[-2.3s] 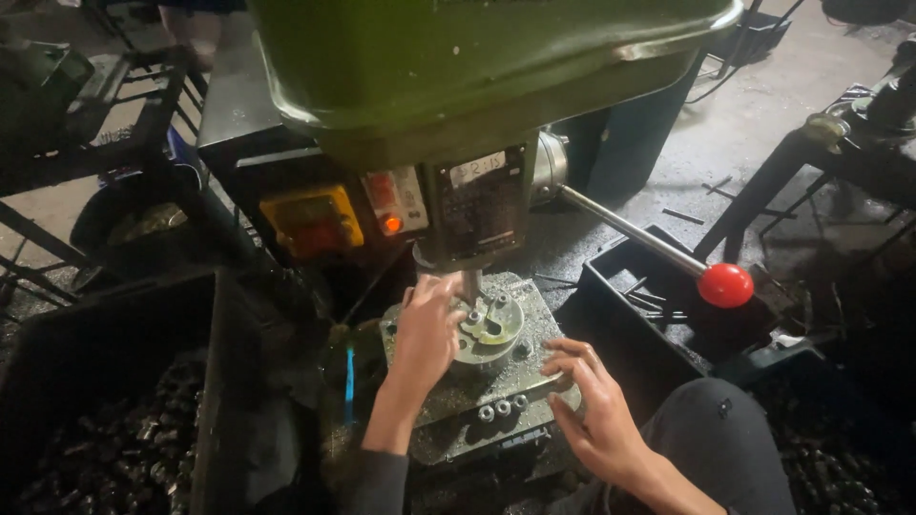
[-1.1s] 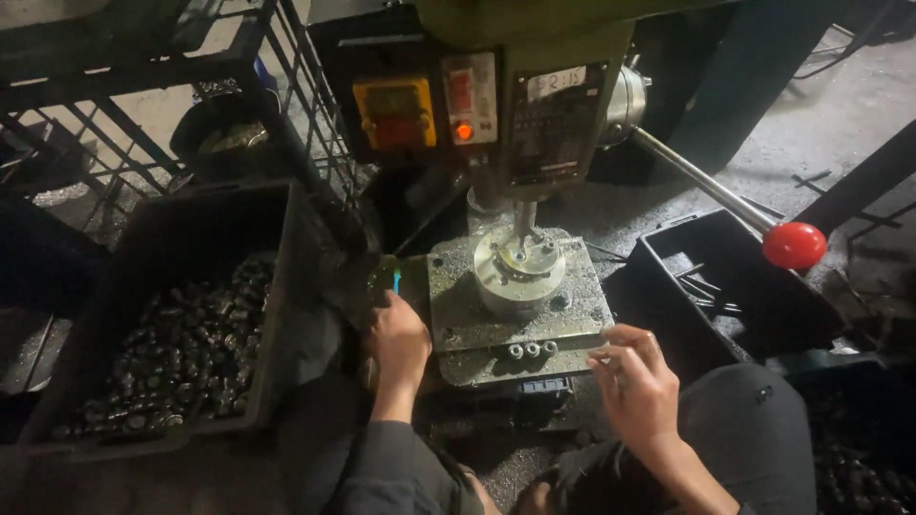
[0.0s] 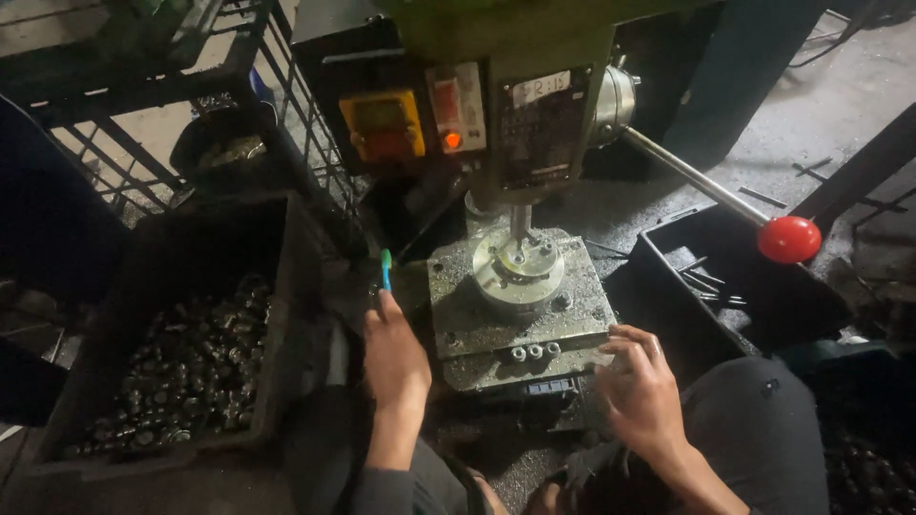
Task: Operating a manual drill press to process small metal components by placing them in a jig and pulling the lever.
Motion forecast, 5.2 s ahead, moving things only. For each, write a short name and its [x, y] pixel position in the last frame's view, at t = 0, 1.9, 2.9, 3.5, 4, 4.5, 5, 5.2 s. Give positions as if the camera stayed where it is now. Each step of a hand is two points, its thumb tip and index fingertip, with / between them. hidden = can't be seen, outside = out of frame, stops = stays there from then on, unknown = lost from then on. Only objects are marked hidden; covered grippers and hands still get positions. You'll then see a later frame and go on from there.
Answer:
blue toothbrush: [386, 283] [508, 297] [397, 302] [400, 305] [399, 300] [395, 316] [398, 305] [397, 304]
drill press feed lever with red knob: [701, 182] [695, 149] [666, 201] [689, 184] stops
left hand: [391, 332]/[379, 293] [504, 326]/[504, 288] [400, 347]/[375, 302] [398, 311]/[358, 311] [393, 319]/[364, 306] [354, 334]/[343, 315] [394, 322]/[383, 310] [387, 320]/[387, 310]
right hand: [597, 376]/[602, 354] [759, 249]/[793, 197] [647, 299]/[697, 238] [573, 354]/[555, 369] [574, 360]/[546, 369] [574, 365]/[545, 373] stops

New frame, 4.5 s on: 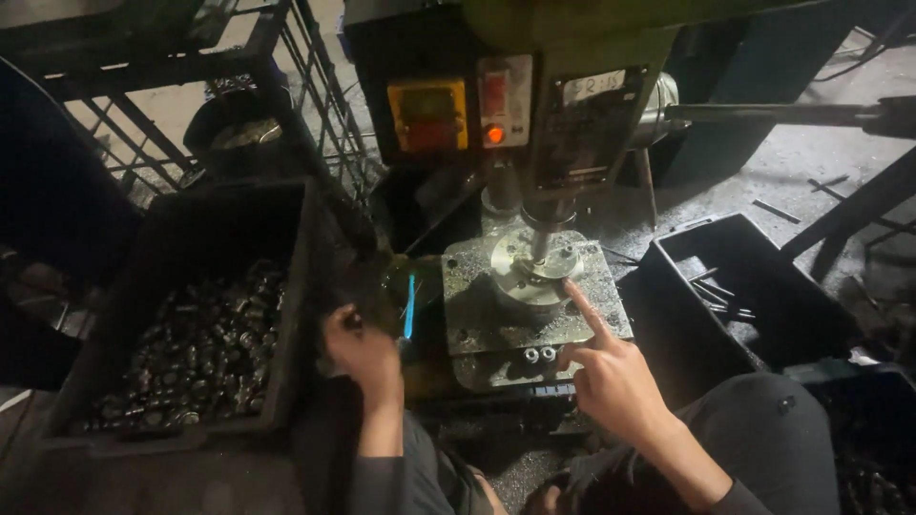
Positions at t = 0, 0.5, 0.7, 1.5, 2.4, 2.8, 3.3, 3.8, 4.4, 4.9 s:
left hand: [368, 324]/[358, 304] [408, 314]/[398, 301] [401, 312]/[401, 302] [411, 239]/[391, 199] [455, 304]/[497, 265] [447, 262]/[460, 220] [480, 277]/[485, 222] [483, 322]/[497, 315] [486, 316]/[450, 284] [456, 309]/[409, 279]
right hand: [593, 369]/[562, 375] [591, 371]/[563, 377] [590, 372]/[562, 377] [592, 372]/[565, 368] [563, 331]/[564, 282] [560, 305]/[550, 262] [583, 323]/[596, 291] [545, 380]/[541, 328] [501, 370]/[499, 311] [500, 345]/[496, 281]

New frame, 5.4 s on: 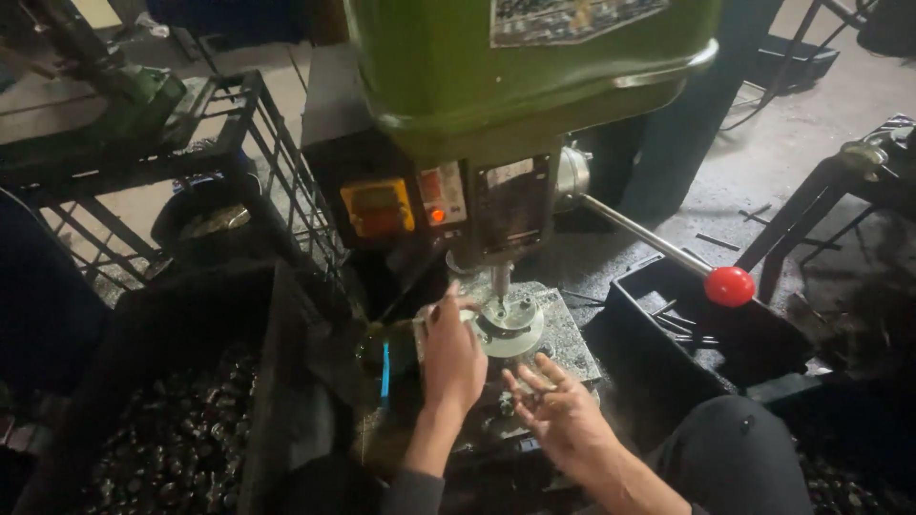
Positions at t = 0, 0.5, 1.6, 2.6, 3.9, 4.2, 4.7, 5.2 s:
small metal component: hidden hidden hidden hidden [187, 425] [462, 325] [497, 310] [495, 313]
left hand: [460, 326]/[459, 287] [502, 323]/[493, 303] [654, 424]/[653, 388] [289, 380]/[277, 370] [222, 416]/[176, 408] [464, 323]/[450, 315] [498, 318]/[488, 270] [481, 326]/[497, 273]
right hand: [536, 417]/[534, 357] [524, 398]/[550, 357] [555, 514]/[557, 474] [567, 379]/[555, 368] [618, 400]/[612, 378] [607, 412]/[596, 404] [622, 413]/[608, 404] [587, 408]/[577, 408]

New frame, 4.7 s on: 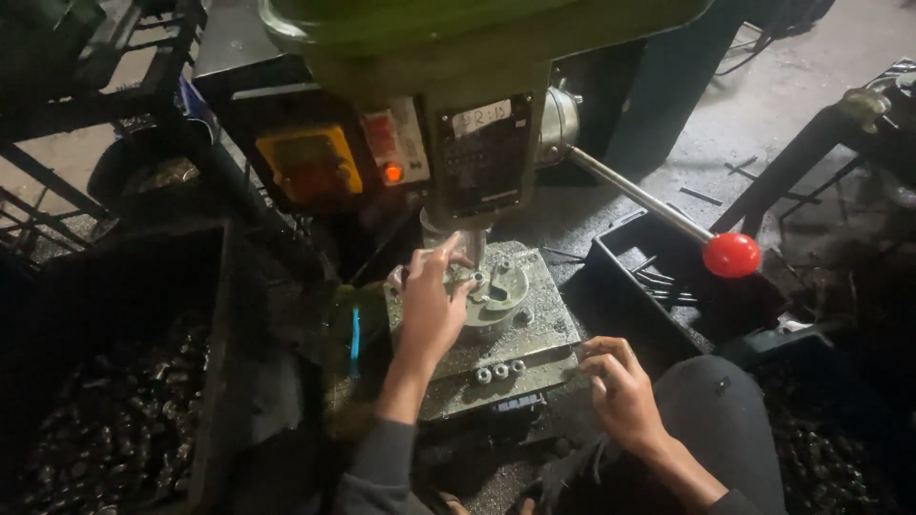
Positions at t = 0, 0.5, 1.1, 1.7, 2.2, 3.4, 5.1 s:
blue toothbrush: [355, 338] [355, 338] [355, 338] [355, 338] [355, 338] [360, 328] [464, 311]
drill press feed lever with red knob: [647, 199] [647, 199] [647, 199] [647, 199] [647, 199] [647, 199] [599, 212]
left hand: [473, 284]/[463, 233] [456, 292]/[473, 235] [456, 295]/[473, 238] [465, 291]/[472, 245] [471, 285]/[472, 276] [355, 360]/[330, 332] [461, 352]/[461, 314]
right hand: [599, 380]/[586, 371] [565, 379]/[555, 380] [558, 379]/[550, 379] [554, 379]/[547, 380] [543, 360]/[526, 356] [550, 359]/[545, 363] outside

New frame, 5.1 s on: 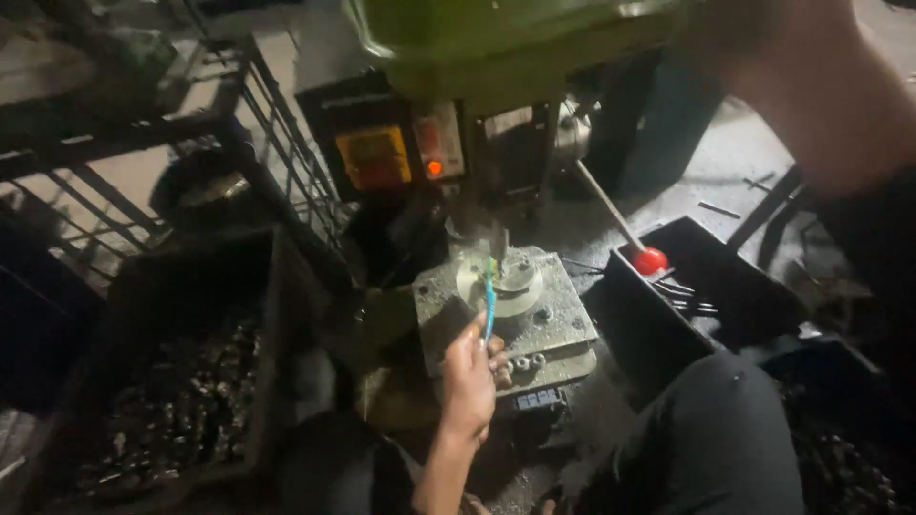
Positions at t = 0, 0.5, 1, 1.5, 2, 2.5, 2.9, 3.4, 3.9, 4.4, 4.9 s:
blue toothbrush: [490, 308] [486, 317] [380, 317] [385, 325] [381, 325] [381, 321] [385, 328] [382, 340] stops
drill press feed lever with red knob: [610, 207] [661, 160] [643, 197] [644, 202] [637, 213] [656, 201] stops
left hand: [487, 343]/[486, 311] [478, 344]/[479, 309] [387, 364]/[366, 324] [387, 378]/[363, 331] [383, 382]/[355, 333] [383, 365]/[360, 330] [390, 346]/[351, 330] [267, 358]/[241, 344] [192, 438]/[185, 448] [200, 440]/[194, 451] [198, 424]/[206, 407]
right hand: [859, 12]/[867, 21] [744, 245]/[752, 213] [695, 295]/[707, 277] [682, 301]/[699, 276] [676, 321]/[694, 261] [572, 372]/[556, 352] [552, 373]/[530, 358] [552, 368]/[534, 363] [552, 366]/[533, 364] [547, 370]/[534, 367] [545, 372]/[531, 370]

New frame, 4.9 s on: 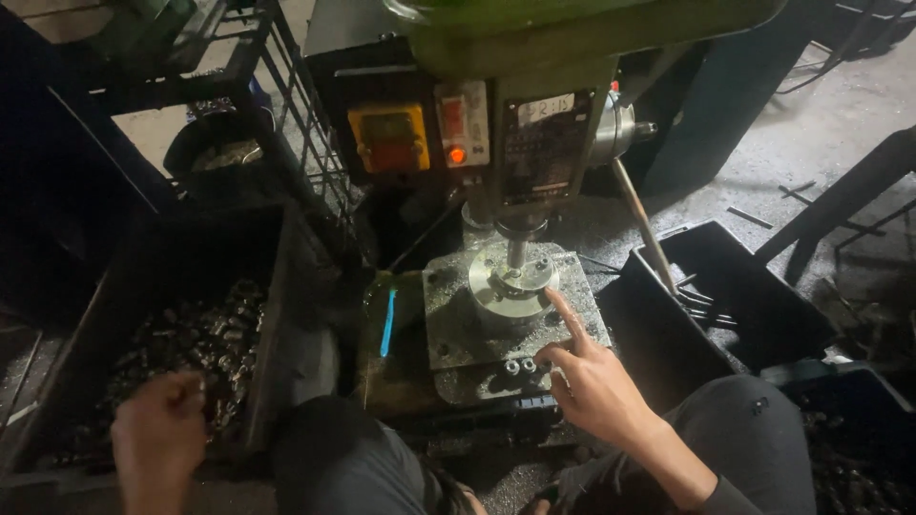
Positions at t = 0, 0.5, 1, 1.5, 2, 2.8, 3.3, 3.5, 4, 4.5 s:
curved metal jig latch: [525, 282] [524, 281] [523, 280] [519, 279] [523, 278] [520, 277] [518, 280] [526, 282] [526, 282] [544, 292]
small metal component: [196, 389] [438, 391] [459, 401] [458, 393] [459, 396] [466, 401] [461, 390] [458, 358] hidden hidden
left hand: [194, 395]/[204, 378] [440, 391]/[454, 364] [473, 407]/[464, 376] [466, 404]/[464, 375] [468, 403]/[462, 370] [456, 417]/[472, 372] [449, 402]/[467, 367] [447, 368]/[469, 342] [473, 292]/[495, 255] [507, 283]/[496, 260]
right hand: [555, 374]/[541, 372] [554, 376]/[538, 371] [544, 376]/[532, 334] [496, 343]/[505, 279] [563, 311]/[570, 270] [536, 286]/[535, 242] [534, 288]/[526, 241] [627, 263]/[610, 278] [552, 381]/[575, 341] [536, 353]/[572, 331]

